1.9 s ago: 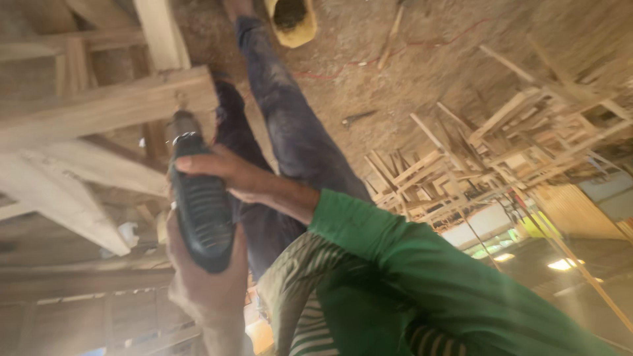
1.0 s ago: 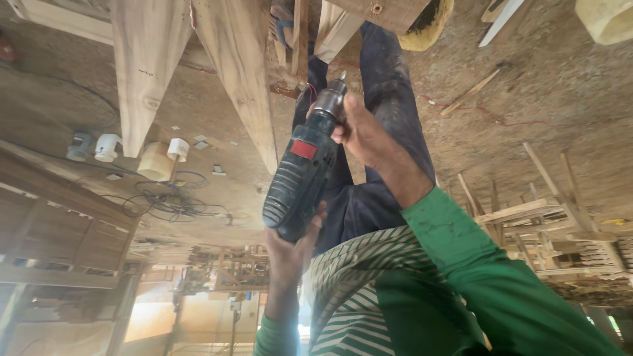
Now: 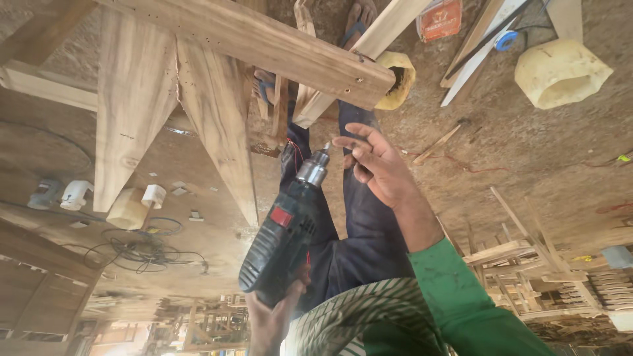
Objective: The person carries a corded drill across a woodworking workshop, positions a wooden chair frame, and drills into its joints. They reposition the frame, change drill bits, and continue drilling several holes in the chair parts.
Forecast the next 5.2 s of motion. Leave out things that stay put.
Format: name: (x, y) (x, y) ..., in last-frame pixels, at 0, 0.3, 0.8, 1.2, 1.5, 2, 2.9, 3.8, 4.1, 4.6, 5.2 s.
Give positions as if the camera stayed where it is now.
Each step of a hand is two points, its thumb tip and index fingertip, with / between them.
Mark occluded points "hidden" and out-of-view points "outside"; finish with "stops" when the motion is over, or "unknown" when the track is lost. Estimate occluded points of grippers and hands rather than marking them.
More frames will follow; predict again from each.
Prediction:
dark corded drill with red switch: (282, 232) (298, 232) (300, 237) (297, 245) (301, 245) (319, 234) (325, 231) (329, 218) (331, 217) (329, 211) (336, 209)
dark metal screw: (346, 147) (352, 140) (356, 143) (359, 146) (365, 126) (341, 101) (339, 101) (345, 98) stops
left hand: (299, 284)/(293, 263) (308, 283)/(303, 261) (306, 287)/(303, 267) (296, 293)/(284, 261) (294, 289)/(271, 257) (311, 284)/(273, 255) (334, 293)/(284, 247) (345, 282)/(285, 237) (348, 281)/(286, 236) (349, 275)/(289, 229) (342, 271)/(294, 222)
right hand: (360, 150)/(355, 137) (363, 138)/(356, 138) (362, 142)/(355, 141) (360, 155)/(355, 146) (358, 141)/(351, 135) (344, 115)/(334, 124) (368, 124)/(320, 136) (340, 152)/(312, 156) (339, 152)/(313, 157) (339, 148)/(314, 152) (346, 154)/(310, 162)

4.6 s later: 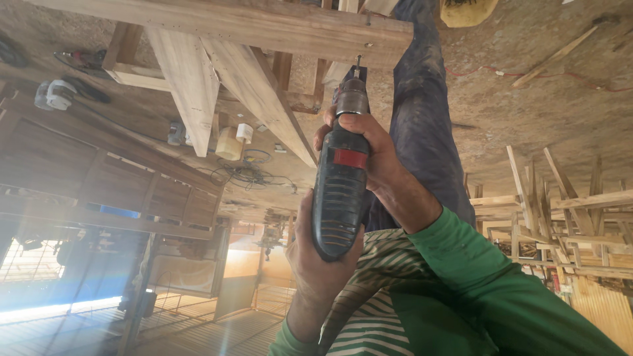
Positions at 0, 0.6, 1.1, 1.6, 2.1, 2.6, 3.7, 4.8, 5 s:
dark corded drill with red switch: (342, 178) (349, 176) (344, 172) (347, 172) (346, 168) (348, 168) (346, 164) stops
left hand: (361, 231)/(305, 194) (358, 226)/(310, 188) (360, 233)/(306, 189) (361, 229)/(307, 184) (361, 231)/(307, 183) (363, 231)/(309, 183) (363, 226)/(309, 179) (362, 221)/(308, 176) (363, 215)/(310, 174)
right hand: (351, 119)/(332, 122) (352, 129)/(327, 131) (340, 144)/(321, 148) (342, 137)/(322, 143) (342, 135)/(322, 140) (344, 133)/(323, 139) (343, 128)/(322, 137) (345, 125)/(324, 134) (345, 124)/(324, 130)

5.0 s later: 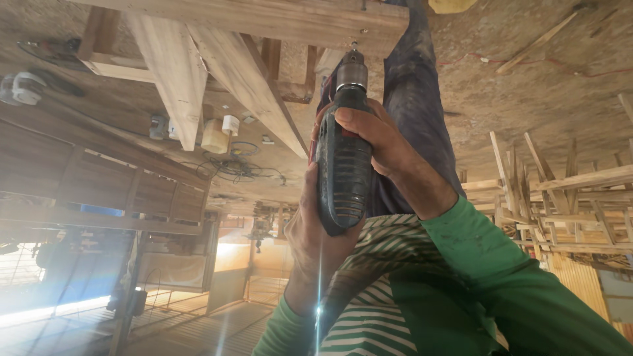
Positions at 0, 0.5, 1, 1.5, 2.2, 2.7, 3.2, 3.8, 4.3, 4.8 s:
dark corded drill with red switch: (345, 150) (351, 147) (367, 153) (375, 172) (357, 158) (358, 155) (347, 137) (342, 152) hidden hidden
left hand: (360, 204)/(307, 165) (352, 184)/(311, 162) (360, 194)/(345, 168) (353, 207)/(337, 174) (350, 200)/(346, 186) (350, 199)/(335, 178) (343, 189)/(311, 160) (336, 190)/(320, 166) (325, 112)/(312, 104) unknown
right hand: (342, 114)/(319, 120) (333, 139)/(321, 127) (390, 76)/(372, 77) (486, 31)/(465, 60) outside (465, 9)/(451, 14) (421, 6)/(408, 9) (526, 12)/(524, 21) (419, 105)/(425, 99) (415, 116)/(415, 110)

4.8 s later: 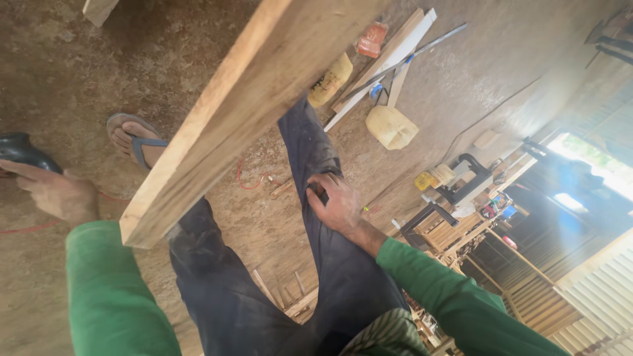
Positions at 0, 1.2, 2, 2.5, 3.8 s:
wooden chair frame: (252, 89) outside outside outside outside
right hand: (309, 189)/(312, 179) outside outside outside outside

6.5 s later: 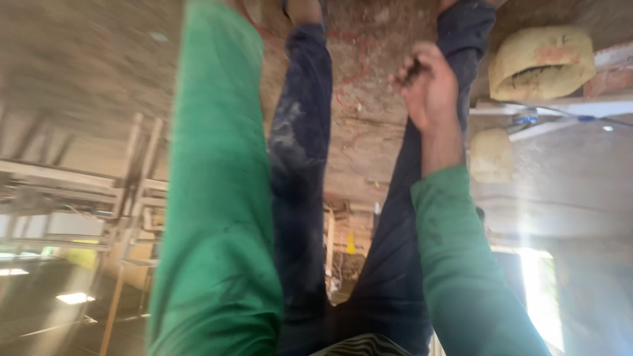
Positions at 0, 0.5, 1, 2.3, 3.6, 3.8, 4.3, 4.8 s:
dark corded drill with red switch: hidden hidden (314, 71) outside hidden hidden hidden outside

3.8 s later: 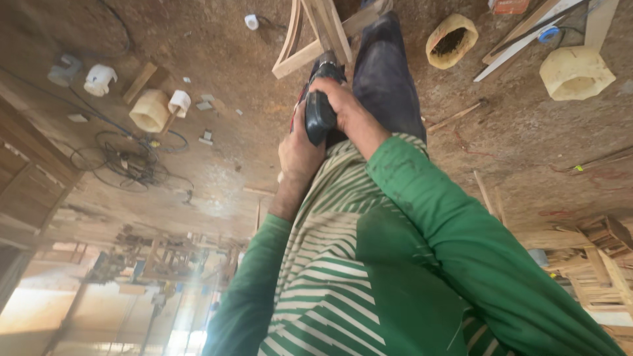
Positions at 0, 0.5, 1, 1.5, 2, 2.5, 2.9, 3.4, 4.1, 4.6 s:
dark corded drill with red switch: (321, 102) (325, 101) (329, 100) (331, 98) (318, 125) (324, 113) (328, 108) (329, 105) (334, 96) (332, 92)
left hand: (322, 134)/(303, 100) (318, 136)/(301, 96) (321, 132)/(304, 92) (320, 132)/(305, 91) (315, 165)/(295, 128) (316, 150)/(303, 113) (319, 147)/(305, 108) (322, 144)/(307, 103) (329, 130)/(313, 89) (322, 124)/(308, 83)
right hand: (314, 85)/(313, 87) (316, 87)/(310, 87) (320, 78)/(319, 81) (320, 75)/(316, 80) (311, 101)/(310, 100) (321, 83)/(319, 81) (325, 77)/(321, 78) (326, 74)/(321, 76) (327, 77)/(325, 78) (325, 70)/(322, 73)

